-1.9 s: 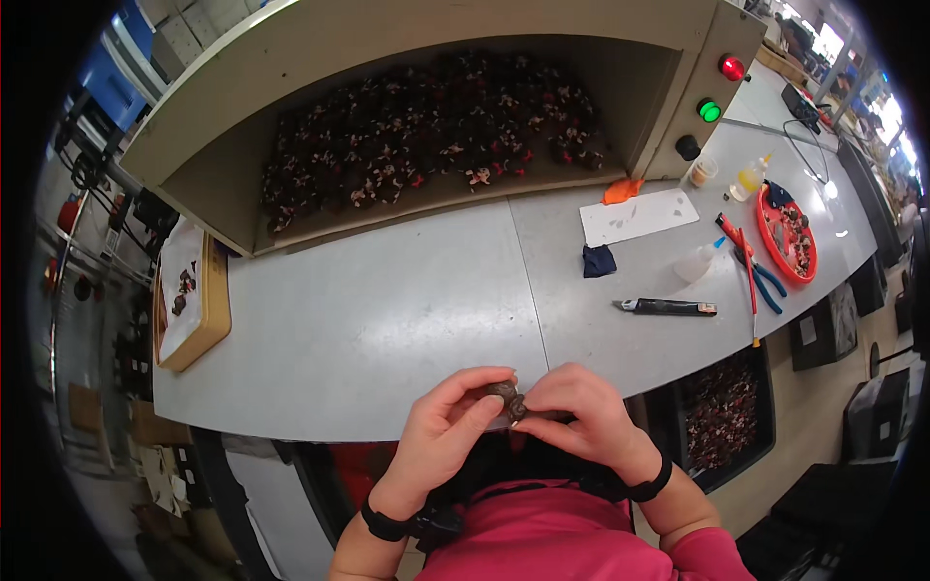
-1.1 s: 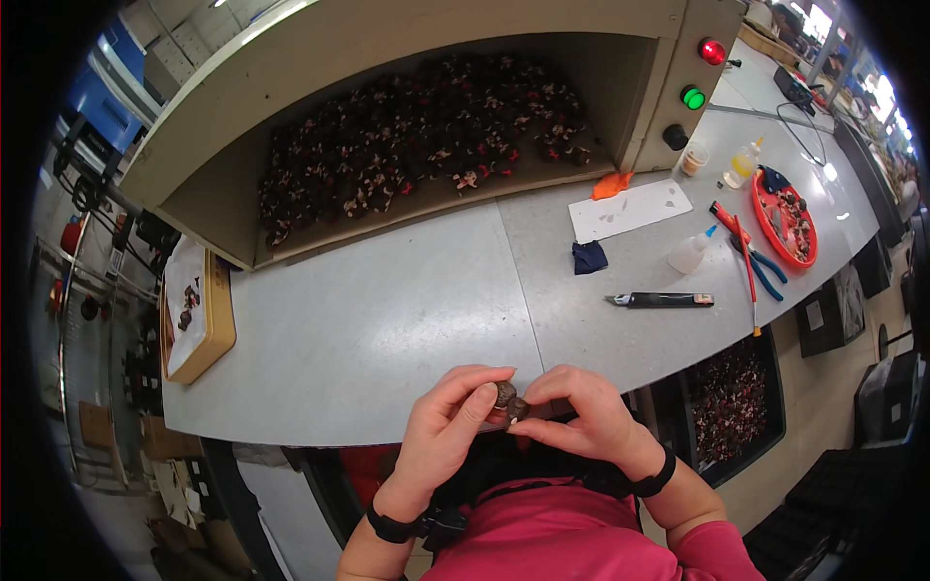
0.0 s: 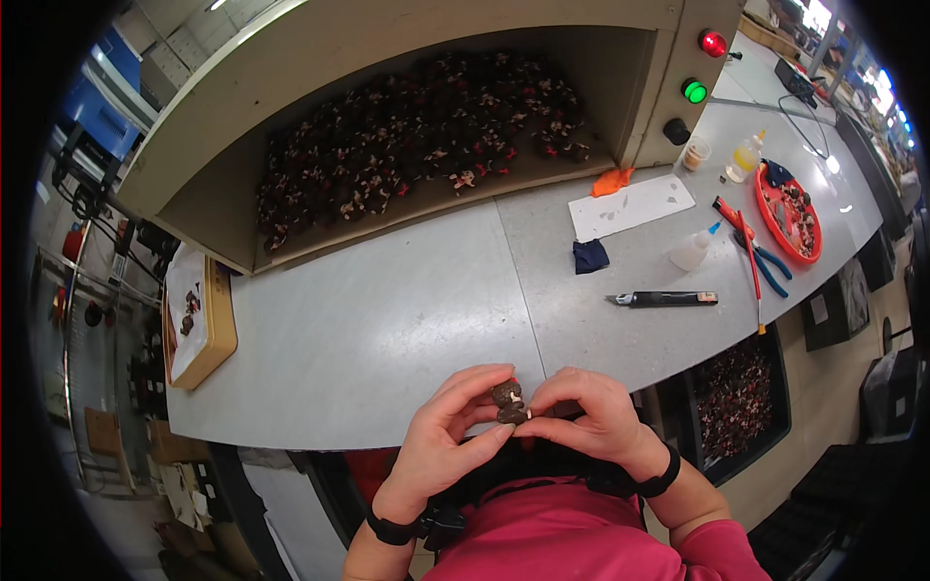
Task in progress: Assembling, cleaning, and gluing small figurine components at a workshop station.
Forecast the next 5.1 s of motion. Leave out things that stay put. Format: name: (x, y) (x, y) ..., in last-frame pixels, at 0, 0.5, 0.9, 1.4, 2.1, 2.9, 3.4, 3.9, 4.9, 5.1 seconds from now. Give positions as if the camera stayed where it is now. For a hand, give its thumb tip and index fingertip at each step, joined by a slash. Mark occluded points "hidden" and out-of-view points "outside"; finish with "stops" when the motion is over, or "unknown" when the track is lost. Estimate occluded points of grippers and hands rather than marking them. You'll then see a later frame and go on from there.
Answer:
small brown figurine: (510, 402) (511, 404) (510, 404) (510, 406) (486, 415) (506, 411) stops
black craft knife: (664, 299) (664, 299) (664, 299) (664, 299) (657, 309) (565, 420) (544, 415) stops
left hand: (506, 428)/(509, 371) (507, 433)/(508, 373) (508, 433)/(505, 376) (513, 432)/(506, 378) (509, 431)/(496, 399) (507, 435)/(497, 402) (512, 445)/(492, 409) stops
right hand: (524, 432)/(536, 406) (525, 429)/(535, 410) (526, 428)/(535, 411) (524, 427)/(532, 410) (646, 324)/(641, 299) (556, 434)/(550, 406) (534, 428)/(540, 410) (531, 428)/(539, 411) (544, 424)/(535, 424) (536, 424)/(532, 419)

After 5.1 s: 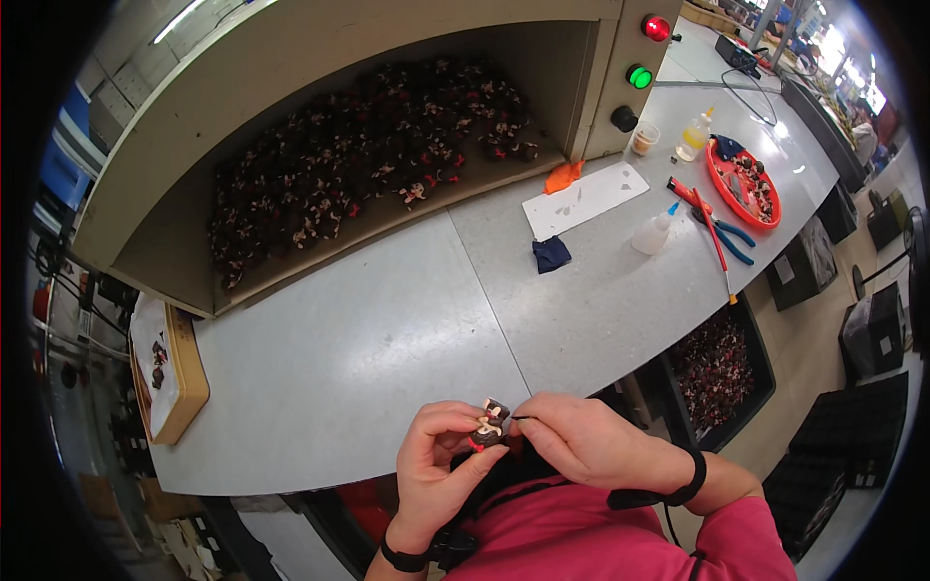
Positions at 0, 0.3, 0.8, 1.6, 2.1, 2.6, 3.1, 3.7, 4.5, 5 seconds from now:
small brown figurine: (490, 426) (489, 425) (489, 427) (488, 426) (487, 424) (487, 424) (483, 400) (480, 400) (494, 424) (497, 428)
black craft knife: (523, 418) (520, 418) (514, 420) (518, 419) (514, 419) (526, 412) (540, 436) (504, 458) (534, 419) (525, 417)
left hand: (500, 453)/(471, 423) (501, 453)/(470, 423) (499, 452)/(470, 424) (500, 453)/(469, 422) (501, 451)/(467, 421) (498, 448)/(467, 420) (493, 423)/(466, 398) (487, 419)/(462, 396) (506, 449)/(475, 419) (511, 455)/(479, 422)
right hand: (524, 430)/(519, 425) (512, 433)/(517, 422) (510, 435)/(521, 427) (512, 433)/(518, 427) (511, 433)/(517, 427) (522, 432)/(511, 426) (516, 454)/(519, 430) (514, 452)/(514, 437) (527, 431)/(522, 423) (521, 429)/(526, 426)

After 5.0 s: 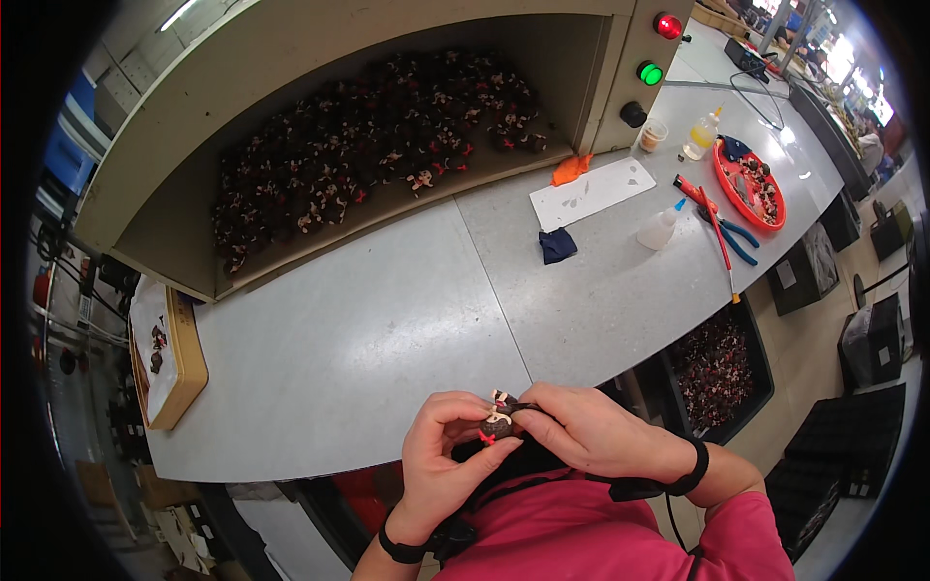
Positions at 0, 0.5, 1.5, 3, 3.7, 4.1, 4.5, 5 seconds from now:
right hand: (522, 420)/(527, 417) (522, 419)/(528, 419) (522, 419)/(522, 435) (522, 426)/(531, 421) (520, 429)/(525, 434) (521, 427)/(531, 427) stops

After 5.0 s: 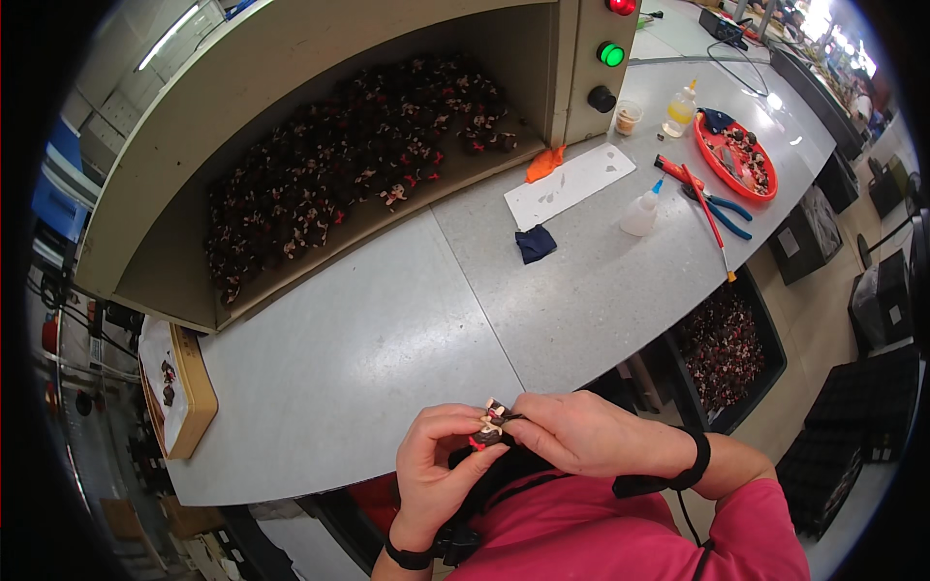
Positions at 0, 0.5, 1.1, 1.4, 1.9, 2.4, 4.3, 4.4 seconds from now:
right hand: (512, 432)/(527, 426) (514, 434)/(525, 435) (513, 431)/(529, 424) (512, 433)/(529, 435) (512, 432)/(523, 432) (509, 433)/(517, 430) (512, 433)/(496, 397) (512, 433)/(495, 397)

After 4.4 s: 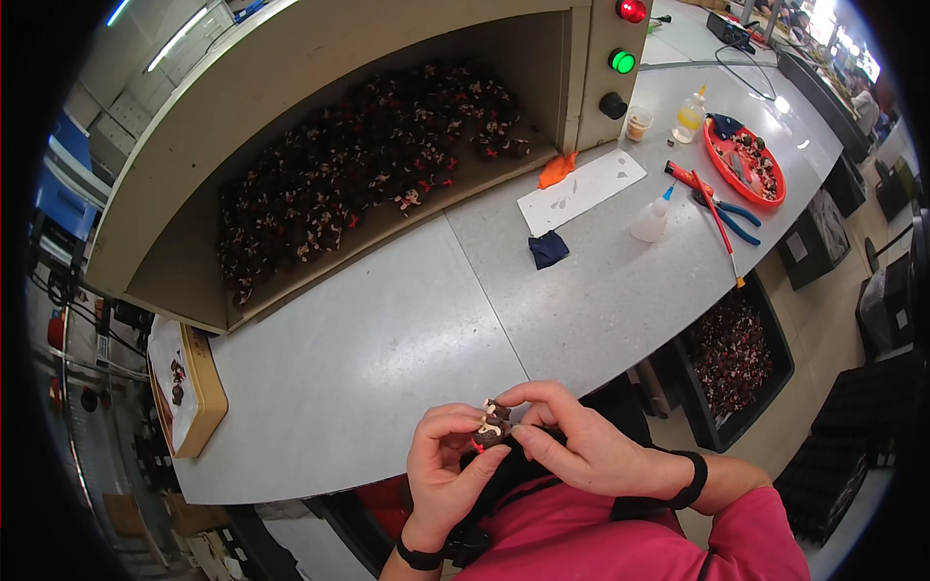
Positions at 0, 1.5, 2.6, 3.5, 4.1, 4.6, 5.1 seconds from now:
right hand: (524, 436)/(508, 400) (520, 431)/(530, 430) (527, 430)/(533, 422) (524, 433)/(541, 422) (529, 432)/(534, 427) (528, 430)/(533, 417) (525, 435)/(533, 430)

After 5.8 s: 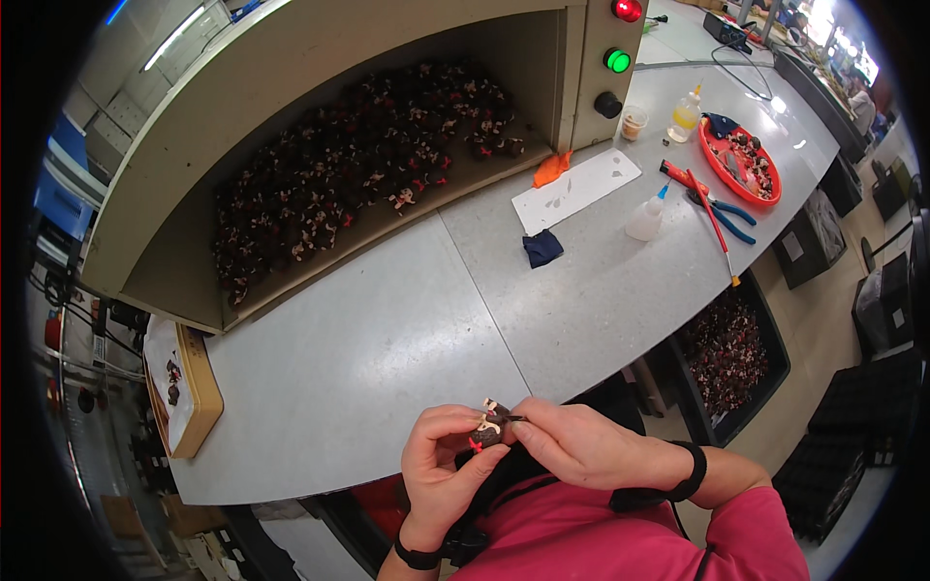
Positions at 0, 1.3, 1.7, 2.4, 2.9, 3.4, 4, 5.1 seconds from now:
small brown figurine: (488, 426) (490, 423) (444, 413) (516, 403) (525, 407) (525, 413) (522, 417) (533, 411)
black craft knife: (517, 418) (514, 417) (585, 325) (573, 296) stops
red-handled paintbrush: (715, 224) (715, 224) (715, 224) (739, 235) (636, 350) (656, 343) (714, 253) (672, 233)
left hand: (504, 452)/(473, 424) (502, 447)/(473, 421) (435, 423)/(438, 391) (527, 416)/(533, 383) (537, 421)/(531, 388) (535, 428)/(527, 387) (532, 434)/(527, 402) (529, 431)/(527, 380)
right hand: (521, 431)/(517, 429) (518, 430)/(517, 444) (517, 334)/(513, 314) (738, 253)/(740, 236) (588, 395)/(586, 380) (591, 384)/(591, 371) (690, 270)/(688, 251) (549, 430)/(555, 402)

